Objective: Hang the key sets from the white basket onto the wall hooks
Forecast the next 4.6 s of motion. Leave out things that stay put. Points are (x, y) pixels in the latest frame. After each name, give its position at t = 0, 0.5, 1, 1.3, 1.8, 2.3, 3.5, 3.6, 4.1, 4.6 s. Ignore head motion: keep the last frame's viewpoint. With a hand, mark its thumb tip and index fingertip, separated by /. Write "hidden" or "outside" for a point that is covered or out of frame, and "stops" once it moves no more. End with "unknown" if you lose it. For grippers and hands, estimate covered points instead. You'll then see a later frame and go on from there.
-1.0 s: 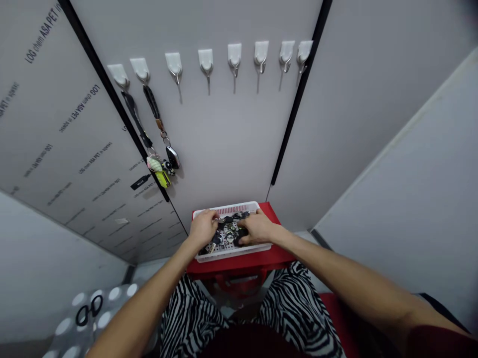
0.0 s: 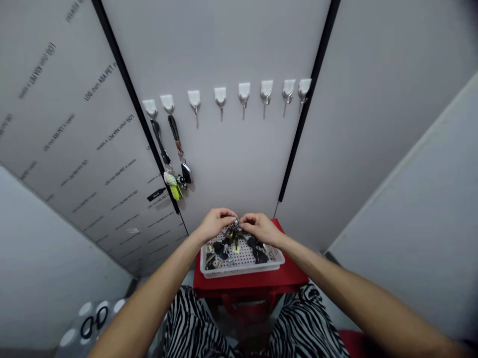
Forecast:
brass and black key bunch on a ring: (235, 234) (229, 227) (201, 136) (201, 144) stops
black keys on a silver clip: hidden hidden hidden hidden (220, 250) (225, 245) (220, 169) (219, 156) (228, 142) (224, 140)
left hand: (235, 221)/(237, 220) (224, 202)/(221, 199) (189, 110)/(193, 107) (189, 122)/(192, 117) (218, 232)/(221, 227) (221, 241)/(225, 242) (223, 152)/(226, 161) (221, 135)/(225, 143) (223, 133)/(223, 130) (227, 239)/(229, 231)
right hand: (240, 225)/(238, 227) (226, 203)/(227, 208) (196, 103)/(195, 105) (202, 117)/(197, 115) (251, 237)/(247, 236) (232, 248)/(229, 244) (219, 140)/(221, 144) (218, 122)/(220, 126) (226, 109)/(223, 117) (254, 234)/(250, 234)

